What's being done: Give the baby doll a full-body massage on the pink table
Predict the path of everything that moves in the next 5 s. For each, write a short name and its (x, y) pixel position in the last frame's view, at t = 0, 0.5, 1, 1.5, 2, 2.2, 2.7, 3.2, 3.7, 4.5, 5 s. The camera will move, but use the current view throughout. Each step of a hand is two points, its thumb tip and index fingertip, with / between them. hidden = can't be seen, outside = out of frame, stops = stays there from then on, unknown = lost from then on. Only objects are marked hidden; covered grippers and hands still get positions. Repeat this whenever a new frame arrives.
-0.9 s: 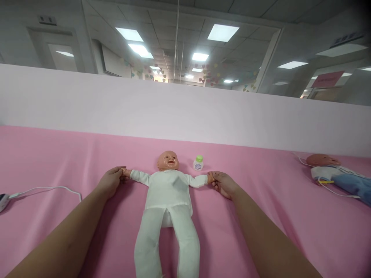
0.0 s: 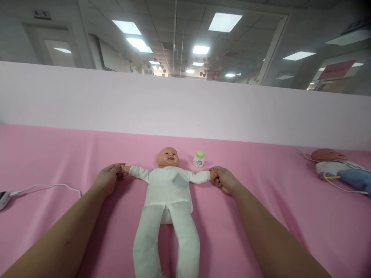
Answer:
left hand: (123, 167)/(125, 165) (125, 169)/(125, 165) (122, 167)/(125, 165) (125, 169)/(126, 166) (125, 166)/(126, 167) (124, 168)/(126, 166) (128, 167)/(127, 168) (127, 169)/(126, 166) (137, 169)/(134, 170) (158, 176)/(160, 171) (161, 183)/(169, 175)
right hand: (210, 169)/(212, 173) (212, 175)/(210, 173) (209, 170)/(210, 174) (211, 175)/(210, 174) (207, 169)/(211, 177) (208, 172)/(208, 173) (210, 175)/(210, 176) (209, 171)/(209, 171) (201, 174)/(202, 176) (187, 179)/(184, 169) (182, 189)/(173, 180)

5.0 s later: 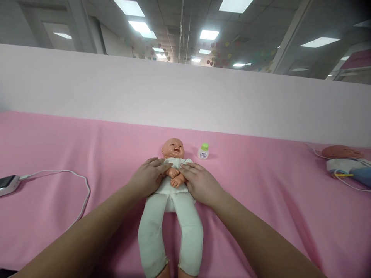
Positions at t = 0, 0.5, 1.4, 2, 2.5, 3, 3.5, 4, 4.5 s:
left hand: (164, 173)/(172, 165) (140, 157)/(137, 157) (160, 170)/(168, 165) (148, 158)/(147, 156) (139, 154)/(138, 155) (162, 178)/(165, 168) (157, 168)/(158, 160) (138, 159)/(137, 161) (150, 163)/(152, 158)
right hand: (186, 180)/(176, 171) (210, 159)/(211, 158) (190, 173)/(184, 167) (204, 160)/(208, 153) (211, 159)/(216, 154) (192, 181)/(184, 176) (194, 173)/(193, 166) (213, 162)/(217, 159) (194, 170)/(191, 157)

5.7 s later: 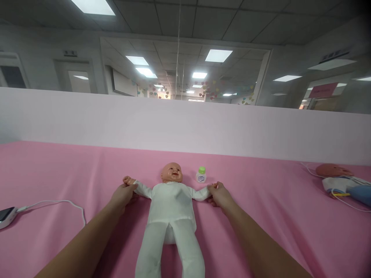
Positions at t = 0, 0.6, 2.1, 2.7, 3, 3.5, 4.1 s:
left hand: (138, 185)/(135, 185) (159, 195)/(161, 186) (158, 194)/(160, 186) (151, 187)/(151, 182) (138, 184)/(136, 184) (145, 182)/(142, 179) (160, 203)/(167, 194)

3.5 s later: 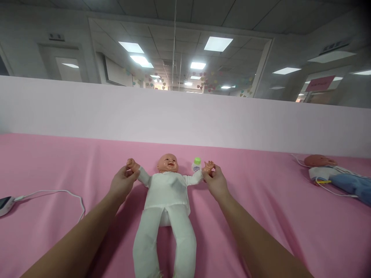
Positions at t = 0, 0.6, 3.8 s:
left hand: (140, 172)/(138, 170) (155, 191)/(162, 183) unknown

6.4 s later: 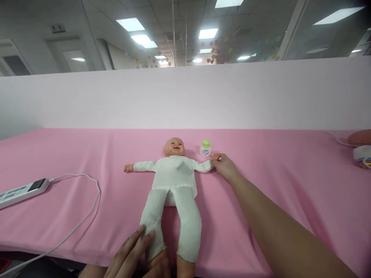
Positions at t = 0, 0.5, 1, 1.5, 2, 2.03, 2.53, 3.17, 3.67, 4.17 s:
right hand: (212, 161)/(214, 157) (212, 161)/(214, 157) (200, 159)/(205, 145) (186, 178)/(175, 173) (208, 158)/(210, 156) (209, 159)/(211, 157) (207, 157)/(212, 151) (188, 180)/(176, 175) (208, 157)/(214, 148) (211, 159)/(217, 151)

